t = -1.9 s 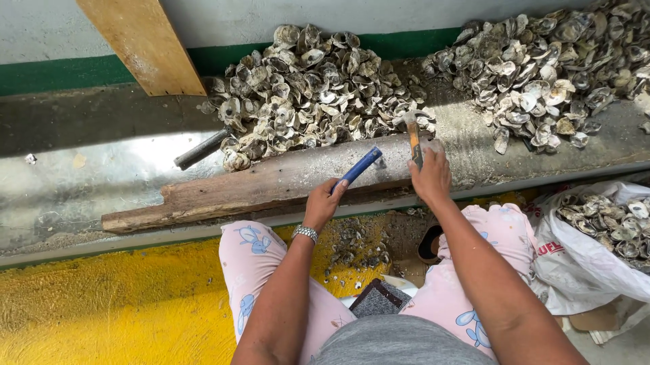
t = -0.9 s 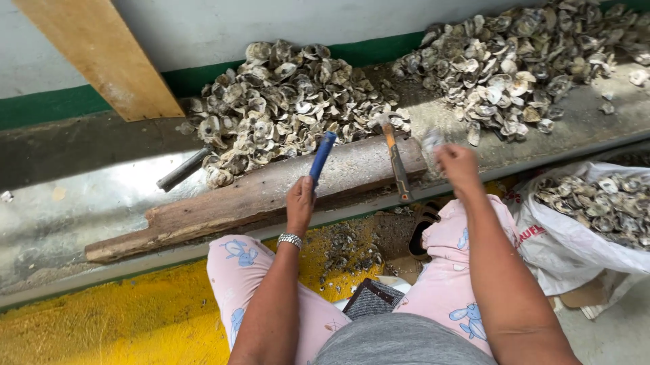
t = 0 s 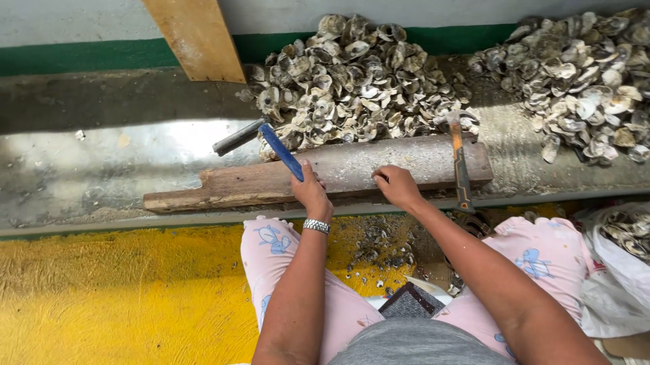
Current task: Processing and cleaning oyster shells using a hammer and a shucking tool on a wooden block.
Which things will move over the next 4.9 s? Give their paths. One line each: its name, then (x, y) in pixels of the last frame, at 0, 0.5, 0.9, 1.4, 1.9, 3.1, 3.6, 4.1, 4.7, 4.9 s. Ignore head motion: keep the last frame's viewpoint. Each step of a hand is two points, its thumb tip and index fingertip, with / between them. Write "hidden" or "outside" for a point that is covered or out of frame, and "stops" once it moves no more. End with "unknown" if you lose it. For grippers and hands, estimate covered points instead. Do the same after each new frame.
blue-handled shucking tool: (282, 152) (289, 149) (297, 149) (373, 155) (378, 172) (393, 186) (411, 202) (416, 192) (371, 172) (352, 165)
orange and black claw hammer: (460, 160) (460, 160) (460, 160) (459, 152) (472, 138) (451, 152) (448, 163) (460, 175) stops
flat white oyster shell: hidden (364, 113) (379, 119) (401, 166) (401, 166) (417, 182) (427, 189) (435, 182) (467, 178) outside
left hand: (305, 161)/(310, 170) (311, 160)/(313, 170) (319, 160)/(321, 172) (368, 171)/(363, 185) (371, 184)/(358, 192) (382, 200)/(364, 200) (399, 213)/(385, 203) (400, 206)/(386, 195) (363, 192)/(357, 190) (346, 189)/(343, 192)
right hand: (375, 178)/(375, 176) (354, 129)/(362, 113) (389, 132)/(392, 118) (431, 178)/(435, 161) (458, 176)/(469, 171) (454, 184)/(455, 190) (444, 188)/(437, 172) (441, 184)/(436, 180) (487, 179)/(486, 185) outside

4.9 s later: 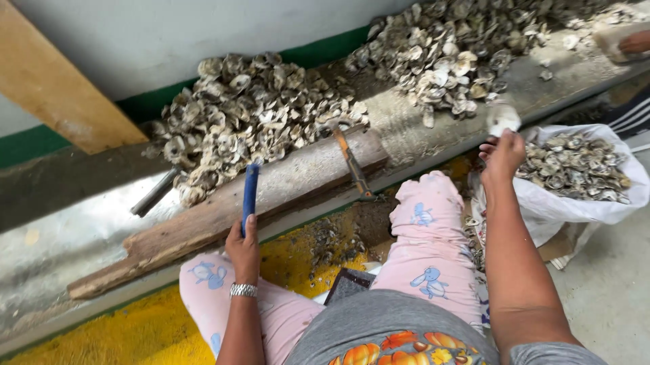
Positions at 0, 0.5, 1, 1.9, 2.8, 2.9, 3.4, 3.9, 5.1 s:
blue-handled shucking tool: (250, 195) (250, 201) (233, 209) (243, 217) (238, 202) (238, 203) (255, 197) (262, 191) (271, 198)
orange and black claw hammer: (350, 161) (350, 161) (350, 161) (350, 161) (350, 161) (350, 161) (350, 161) (334, 163) (318, 162)
gray and white oyster shell: hidden hidden hidden hidden (223, 86) (231, 94) (281, 189) (282, 201) (282, 201)
left hand: (251, 218)/(253, 221) (251, 225)/(261, 229) (237, 231)/(248, 237) (246, 233)/(254, 242) (240, 220)/(245, 220) (238, 220)/(241, 220) (252, 216)/(253, 217) (259, 211)/(261, 212) (269, 212)/(269, 216)
right hand: (496, 129)/(491, 135) (416, 151)/(412, 144) (330, 229)/(329, 226) (330, 226)/(329, 227) (238, 102)/(243, 105) (251, 106)/(252, 106) (303, 189)/(302, 179) (342, 181)/(346, 183) (334, 196)/(333, 176)

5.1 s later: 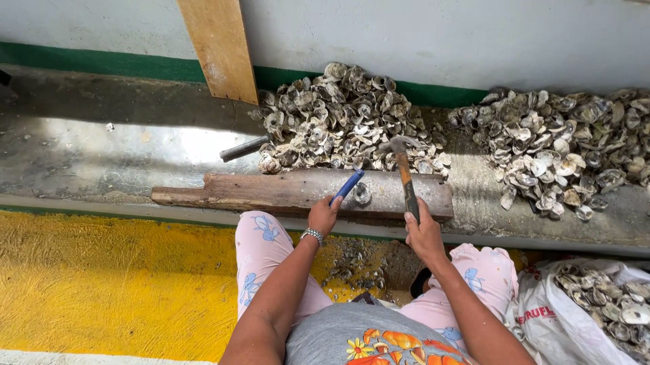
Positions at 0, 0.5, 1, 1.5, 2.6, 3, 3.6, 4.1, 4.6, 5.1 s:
blue-handled shucking tool: (347, 188) (328, 183) (319, 186) (318, 184) (317, 184) (320, 183) (319, 183) (332, 185) (343, 187) (343, 187)
orange and black claw hammer: (406, 177) (421, 189) (423, 194) (423, 194) (423, 194) (423, 194) (423, 194) (416, 195) (428, 189) (403, 201)
gray and white oyster shell: (362, 194) (362, 194) (370, 195) (645, 253) hidden hidden hidden hidden hidden hidden
small gray oyster shell: hidden hidden hidden hidden hidden (330, 130) (361, 148) (353, 191) stops
left hand: (341, 198)/(336, 202) (320, 200)/(326, 208) (316, 201)/(318, 204) (316, 200)/(318, 205) (314, 199)/(318, 206) (319, 197)/(322, 204) (317, 198)/(320, 205) (323, 200)/(325, 209) (334, 202)/(331, 204) (335, 202)/(330, 202)
right hand: (406, 213)/(413, 196) (411, 206)/(424, 193) (377, 198)/(378, 195) (627, 269)/(633, 270) (322, 154)/(323, 149) (331, 139)/(340, 129) (357, 153)/(357, 151) (406, 212)/(417, 201) (420, 210)/(418, 217) (400, 232)/(406, 228)

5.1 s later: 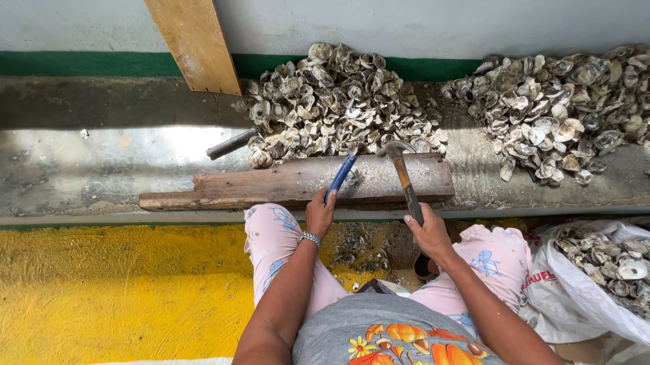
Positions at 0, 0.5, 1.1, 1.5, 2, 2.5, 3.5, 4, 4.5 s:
blue-handled shucking tool: (341, 174) (341, 175) (343, 174) (342, 180) (344, 179) (350, 182) (332, 169) (309, 171) (304, 169)
orange and black claw hammer: (405, 182) (388, 186) (380, 174) (384, 174) (412, 174) stops
small gray oyster shell: (352, 177) (352, 177) (352, 177) (352, 177) (352, 177) (367, 181) (428, 176) hidden hidden
left hand: (334, 191)/(329, 190) (335, 191)/(329, 190) (336, 191)/(330, 189) (337, 193)/(329, 191) (336, 195)/(336, 195) (340, 197)/(338, 194) (328, 191)/(329, 189) (306, 187)/(314, 193) (306, 185)/(313, 192)
right hand: (405, 215)/(410, 210) (395, 219)/(402, 217) (389, 209)/(397, 202) (391, 206)/(399, 202) (404, 191)/(413, 198) (368, 179)/(367, 186) (431, 179)/(428, 182) (508, 185)/(507, 183) (346, 153)/(348, 157)

